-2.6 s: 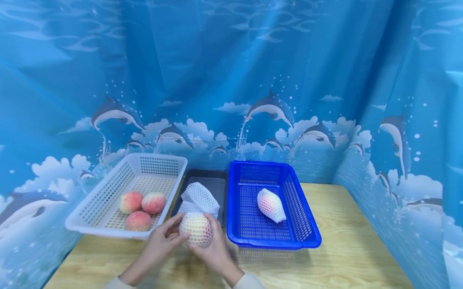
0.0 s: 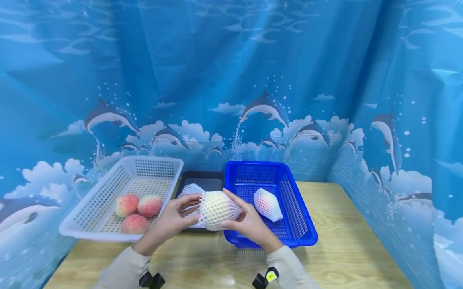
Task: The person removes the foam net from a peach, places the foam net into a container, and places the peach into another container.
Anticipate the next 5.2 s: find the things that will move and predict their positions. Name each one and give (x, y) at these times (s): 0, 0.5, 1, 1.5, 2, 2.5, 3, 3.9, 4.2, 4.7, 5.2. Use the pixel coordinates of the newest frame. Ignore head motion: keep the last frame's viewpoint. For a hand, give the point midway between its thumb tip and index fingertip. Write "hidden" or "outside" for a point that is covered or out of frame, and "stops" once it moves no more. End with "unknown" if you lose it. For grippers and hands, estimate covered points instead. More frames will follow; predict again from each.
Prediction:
yellow-pink peach: (216, 210) (211, 212) (207, 214) (204, 215) (201, 215) (198, 214) (187, 212) (159, 213) (149, 213) (128, 211) (110, 211)
white foam net: (218, 210) (214, 213) (212, 214) (210, 215) (209, 215) (209, 216) (212, 215) (214, 192) (212, 183) (212, 173) (210, 172)
left hand: (200, 207) (198, 211) (197, 213) (196, 215) (195, 215) (192, 213) (188, 208) (157, 208) (146, 208) (123, 206) (105, 206)
right hand: (221, 205) (219, 208) (218, 211) (216, 213) (219, 213) (221, 213) (226, 211) (227, 195) (225, 186) (223, 178) (220, 177)

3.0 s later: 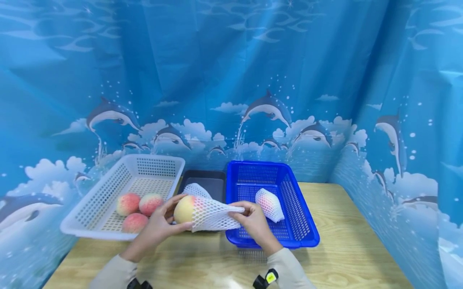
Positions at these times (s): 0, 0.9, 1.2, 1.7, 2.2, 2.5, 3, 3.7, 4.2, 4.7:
yellow-pink peach: (189, 212) (160, 212) (150, 212) (129, 210) (111, 209) (109, 209) (108, 212) (110, 217) stops
white foam net: (214, 215) (216, 192) (214, 183) (214, 174) (212, 173) (208, 174) (204, 179) (203, 183) (206, 187) (209, 188)
left hand: (189, 208) (158, 208) (147, 207) (124, 204) (107, 205) (106, 205) (108, 210) (109, 214) stops
right hand: (228, 211) (229, 195) (227, 186) (224, 178) (221, 177) (218, 178) (213, 183) (213, 186) (210, 185) (207, 190)

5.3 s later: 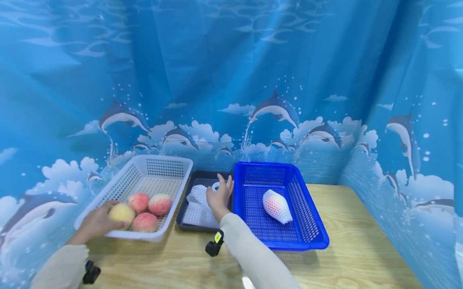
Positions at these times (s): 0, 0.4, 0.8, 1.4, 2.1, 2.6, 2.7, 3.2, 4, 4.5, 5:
pink peach: (275, 205) (275, 205) (275, 205) (275, 205) (275, 205) (275, 205) (275, 205) (275, 206) (276, 203) (273, 195) (267, 193)
white foam net: (276, 206) (276, 206) (276, 206) (276, 206) (276, 206) (276, 206) (276, 206) (277, 207) (277, 205) (275, 197) (268, 194)
right hand: (213, 182) (219, 176) (234, 172) (261, 175) (278, 177) (279, 186) (278, 190) (272, 202) (273, 199) (272, 190) (266, 186)

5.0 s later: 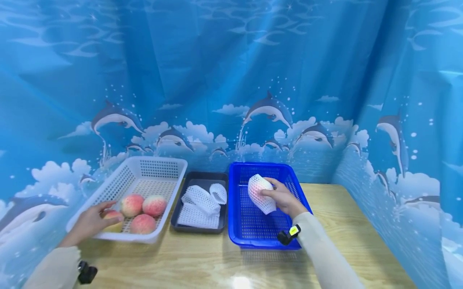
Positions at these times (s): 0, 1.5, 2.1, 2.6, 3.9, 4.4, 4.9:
pink peach: (260, 192) (231, 203) (213, 216) (201, 226) (195, 241) stops
white foam net: (262, 193) (232, 205) (215, 218) (202, 230) (197, 242) stops
left hand: (119, 210) (163, 204) (183, 214) (187, 227) (183, 248) stops
right hand: (260, 186) (228, 196) (211, 208) (200, 222) (195, 238) stops

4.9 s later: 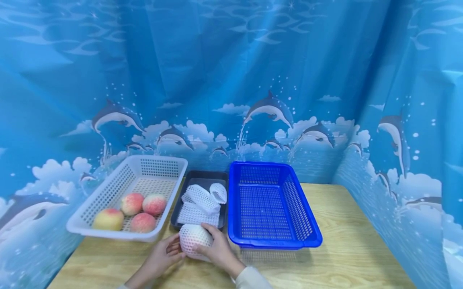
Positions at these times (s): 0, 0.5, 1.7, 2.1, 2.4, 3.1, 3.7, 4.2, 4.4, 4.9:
left hand: (182, 245) (181, 236) (156, 219) (153, 219) (154, 218) (174, 216) (189, 225) (189, 231) (189, 233) (190, 235)
right hand: (197, 236) (196, 232) (241, 209) (244, 211) (244, 211) (228, 216) (207, 228) (196, 242) stops

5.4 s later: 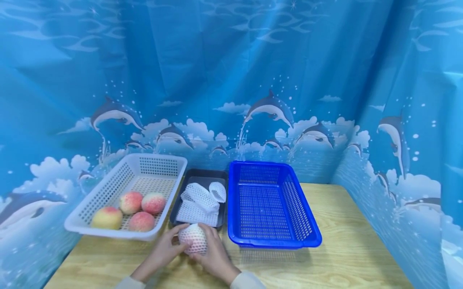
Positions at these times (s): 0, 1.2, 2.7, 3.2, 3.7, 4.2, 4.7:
pink peach: (194, 239) (198, 215) (224, 201) (221, 201) (218, 204) (213, 207) (210, 208)
white foam net: (195, 240) (199, 215) (227, 202) (225, 202) (224, 203) (220, 206) (218, 207)
left hand: (189, 234) (185, 208) (208, 197) (207, 200) (208, 203) (208, 206) (205, 206)
right hand: (194, 239) (199, 215) (227, 200) (228, 198) (227, 200) (226, 203) (224, 204)

